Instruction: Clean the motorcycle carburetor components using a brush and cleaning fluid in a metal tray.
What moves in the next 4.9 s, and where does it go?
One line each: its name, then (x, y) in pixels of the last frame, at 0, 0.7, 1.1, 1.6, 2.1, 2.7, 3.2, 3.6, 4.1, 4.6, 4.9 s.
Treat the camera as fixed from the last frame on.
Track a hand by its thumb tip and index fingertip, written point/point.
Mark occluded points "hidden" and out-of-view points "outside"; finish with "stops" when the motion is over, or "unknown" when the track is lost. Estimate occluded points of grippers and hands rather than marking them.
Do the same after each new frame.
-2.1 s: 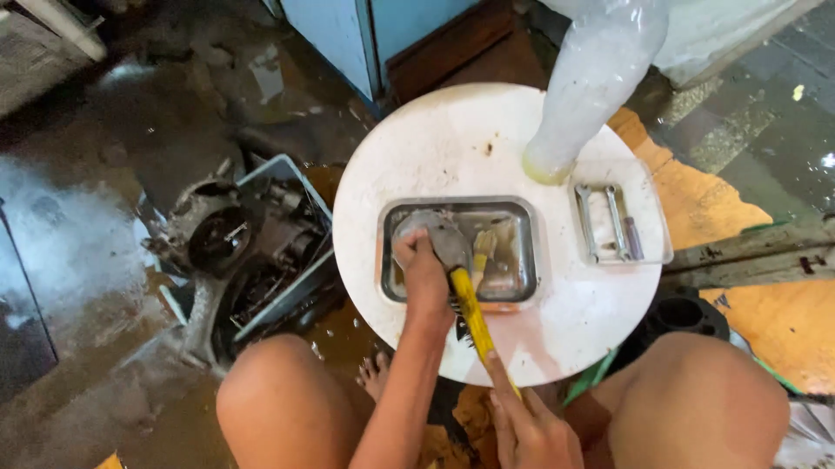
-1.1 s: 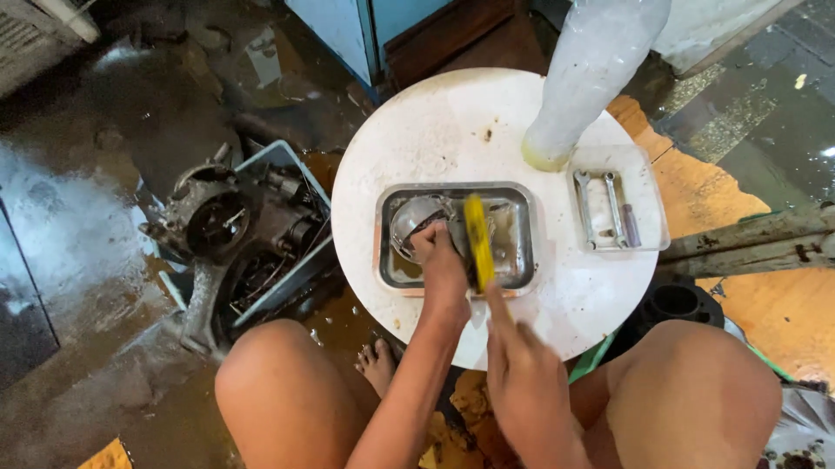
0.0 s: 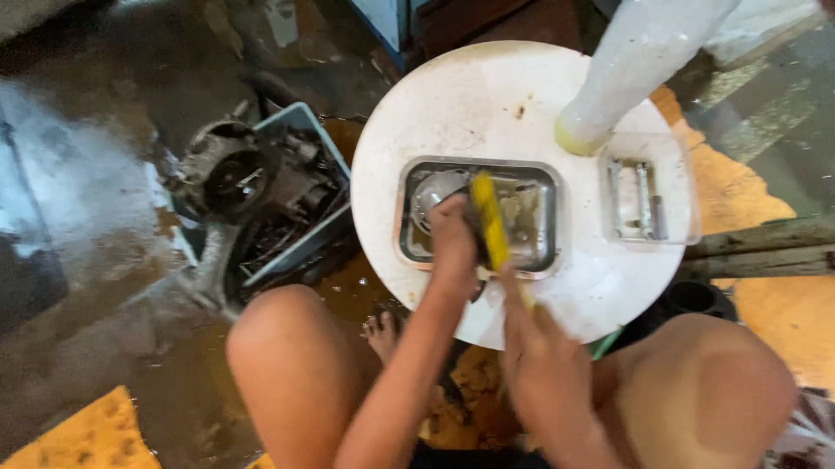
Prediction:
yellow-handled wire brush: (498, 248) (503, 245) (503, 256) (509, 240) (522, 238) (513, 301) (501, 300) (497, 291) (521, 268) (502, 286) (503, 288)
dark grey metal carburetor part: (472, 228) (477, 231) (479, 228) (488, 229) (486, 232) (464, 205) (458, 203) (465, 207) (485, 216) (489, 222) (491, 225)
left hand: (462, 208)/(469, 194) (462, 214)/(463, 217) (463, 200)/(468, 196) (472, 202)/(482, 203) (459, 203)/(470, 204) (431, 184)/(439, 184) (420, 191)/(430, 195) (425, 177)/(470, 183) (471, 176)/(498, 179) (482, 181)/(520, 203) (478, 192)/(486, 222)
right hand: (513, 318)/(509, 268) (513, 312)/(514, 261) (515, 330)/(514, 276) (520, 315)/(521, 262) (523, 311)/(533, 258) (529, 368)/(528, 310) (518, 375)/(515, 315) (516, 353)/(517, 300) (526, 310)/(529, 263) (502, 345)/(513, 286) (504, 347)/(513, 288)

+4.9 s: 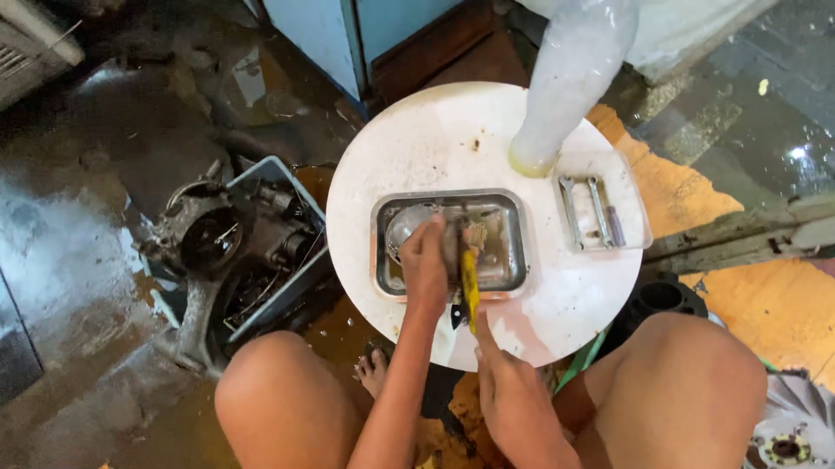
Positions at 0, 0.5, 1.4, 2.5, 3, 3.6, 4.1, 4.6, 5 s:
yellow-handled wire brush: (472, 306) (467, 287) (463, 280) (473, 258) (487, 255) (497, 251) (484, 258) (476, 284) (465, 291)
dark grey metal carburetor part: (453, 248) (447, 249) (440, 245) (453, 254) (463, 252) (474, 251) (461, 253) (455, 257) (445, 255)
left hand: (437, 219)/(448, 245) (432, 212)/(470, 217) (426, 207)/(448, 221) (432, 228)/(450, 223) (454, 224)/(467, 242) (462, 226)/(470, 252) (440, 226)/(451, 255) (432, 226)/(450, 243) (432, 219)/(448, 227)
right hand: (479, 364)/(482, 305) (481, 355)/(476, 293) (469, 346)/(470, 288) (475, 310)/(477, 256) (487, 306)/(494, 252) (495, 306)/(506, 246) (482, 308)/(491, 255) (478, 338)/(485, 281) (473, 355)/(472, 294)

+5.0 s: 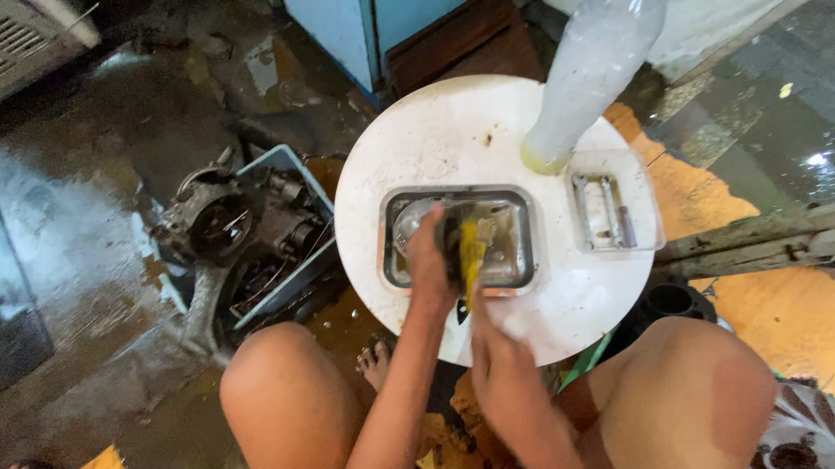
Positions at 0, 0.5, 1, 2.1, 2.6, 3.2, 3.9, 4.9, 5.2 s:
yellow-handled wire brush: (471, 280) (493, 263) (490, 259) (484, 264) (480, 265) (474, 281) (491, 250) (508, 244) (489, 269)
dark grey metal carburetor part: (453, 244) (465, 237) (469, 242) (466, 239) (461, 237) (456, 231) (469, 233) (473, 239) (467, 237)
left hand: (440, 207)/(456, 215) (444, 206)/(456, 224) (450, 216)/(450, 245) (449, 215)/(448, 241) (447, 209)/(447, 237) (439, 203)/(434, 231) (457, 210)/(454, 241) (478, 219)/(459, 249) (466, 212)/(452, 242)
right hand: (477, 344)/(479, 284) (502, 319)/(496, 265) (503, 326)/(494, 263) (494, 336)/(490, 274) (489, 339)/(484, 277) (491, 362)/(480, 292) (494, 319)/(496, 258) (509, 311)/(513, 252) (494, 335)/(495, 272)

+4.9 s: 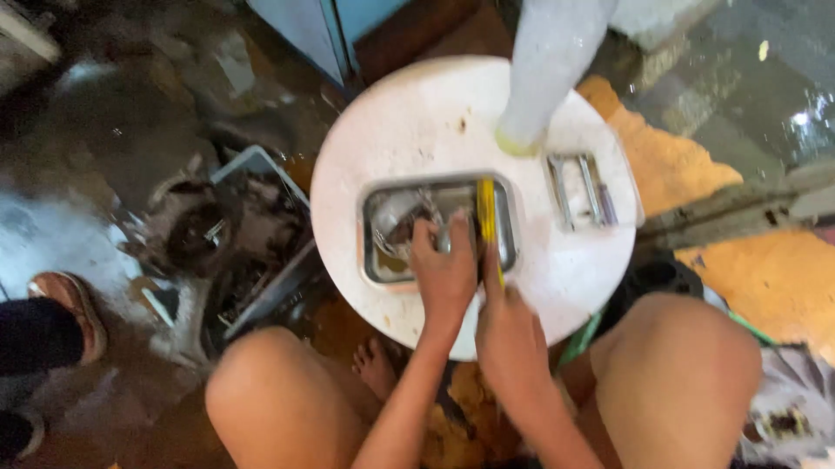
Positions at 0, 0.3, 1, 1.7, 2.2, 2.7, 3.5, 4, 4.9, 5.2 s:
yellow-handled wire brush: (489, 238) (473, 265) (479, 245) (471, 263) (478, 294) (480, 282) (469, 288) (476, 297) (535, 267) (477, 296)
left hand: (455, 216)/(439, 248) (443, 210)/(431, 242) (443, 213)/(439, 242) (433, 206)/(434, 236) (415, 208)/(416, 208) (450, 225)/(441, 249) (436, 222)/(427, 245) (444, 217)/(435, 243) (425, 203)/(455, 206) (422, 200)/(440, 213)
right hand: (495, 306)/(495, 246) (482, 331)/(478, 267) (486, 299)/(483, 248) (472, 333)/(474, 271) (483, 320)/(480, 275) (484, 289)/(476, 325) (479, 304)/(463, 327) (482, 310)/(468, 352) (544, 300)/(543, 263) (489, 347)/(484, 297)

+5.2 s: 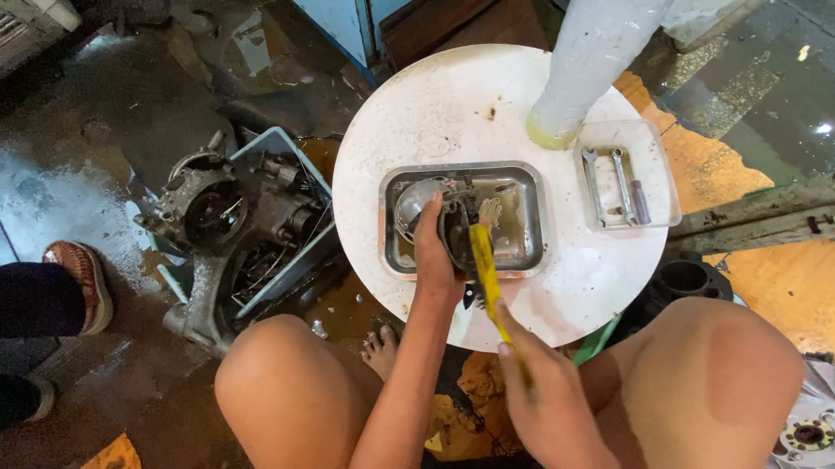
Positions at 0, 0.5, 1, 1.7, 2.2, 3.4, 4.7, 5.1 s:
yellow-handled wire brush: (492, 297) (463, 289) (474, 277) (495, 260) (484, 269) (489, 258) (494, 255) (484, 260)
dark grey metal carburetor part: (458, 228) (440, 226) (454, 241) (472, 244) (458, 236) (463, 240) (470, 244) (464, 234)
left hand: (439, 194)/(457, 208) (414, 199)/(445, 205) (437, 199)/(463, 213) (456, 213)/(479, 214) (438, 202)/(435, 233) (446, 204)/(454, 228) (454, 209)/(463, 224) (434, 201)/(444, 210)
right hand: (502, 350)/(498, 298) (483, 358)/(477, 301) (484, 345)/(484, 289) (515, 323)/(503, 266) (503, 335)/(492, 280) (503, 328)/(493, 266) (495, 316)/(501, 259) (495, 319)/(493, 268)

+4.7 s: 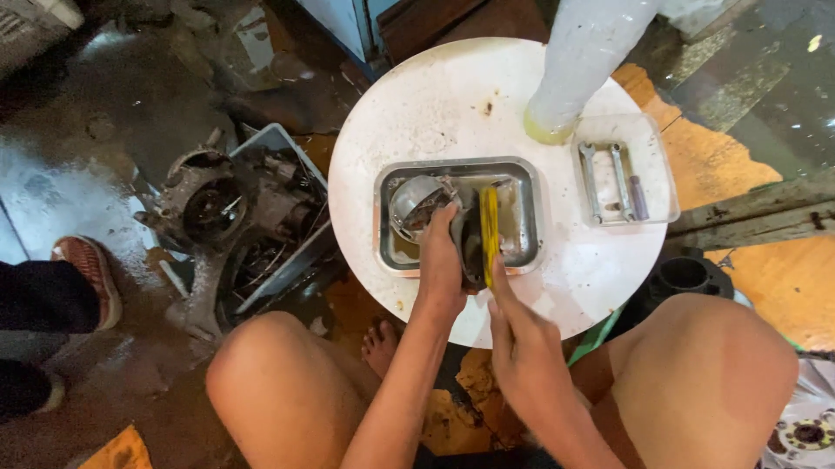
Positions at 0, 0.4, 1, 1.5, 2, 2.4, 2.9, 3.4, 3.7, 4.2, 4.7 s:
yellow-handled wire brush: (492, 254) (482, 259) (489, 229) (495, 253) (488, 274) (494, 283) (552, 288) (542, 303) (529, 278) (488, 283) (473, 289)
dark grey metal carburetor part: (468, 242) (462, 232) (463, 233) (465, 233) (456, 226) (454, 232) (465, 228) (454, 225) (469, 240) (462, 244) (455, 249)
left hand: (452, 207)/(462, 223) (431, 200)/(442, 208) (443, 211)/(447, 238) (443, 207)/(447, 234) (434, 200)/(437, 231) (433, 192)/(453, 196) (455, 198)/(466, 201) (425, 195)/(480, 205) (437, 203)/(473, 211) (445, 202)/(474, 221) (440, 213)/(472, 225)
right hand: (493, 315)/(500, 258) (493, 318)/(492, 267) (494, 290)/(492, 233) (502, 319)/(498, 264) (500, 345)/(493, 292) (501, 328)/(504, 278) (558, 298)/(547, 319) (547, 312)/(545, 337) (534, 316)/(535, 265) (495, 341)/(495, 286) (481, 357)/(482, 302)

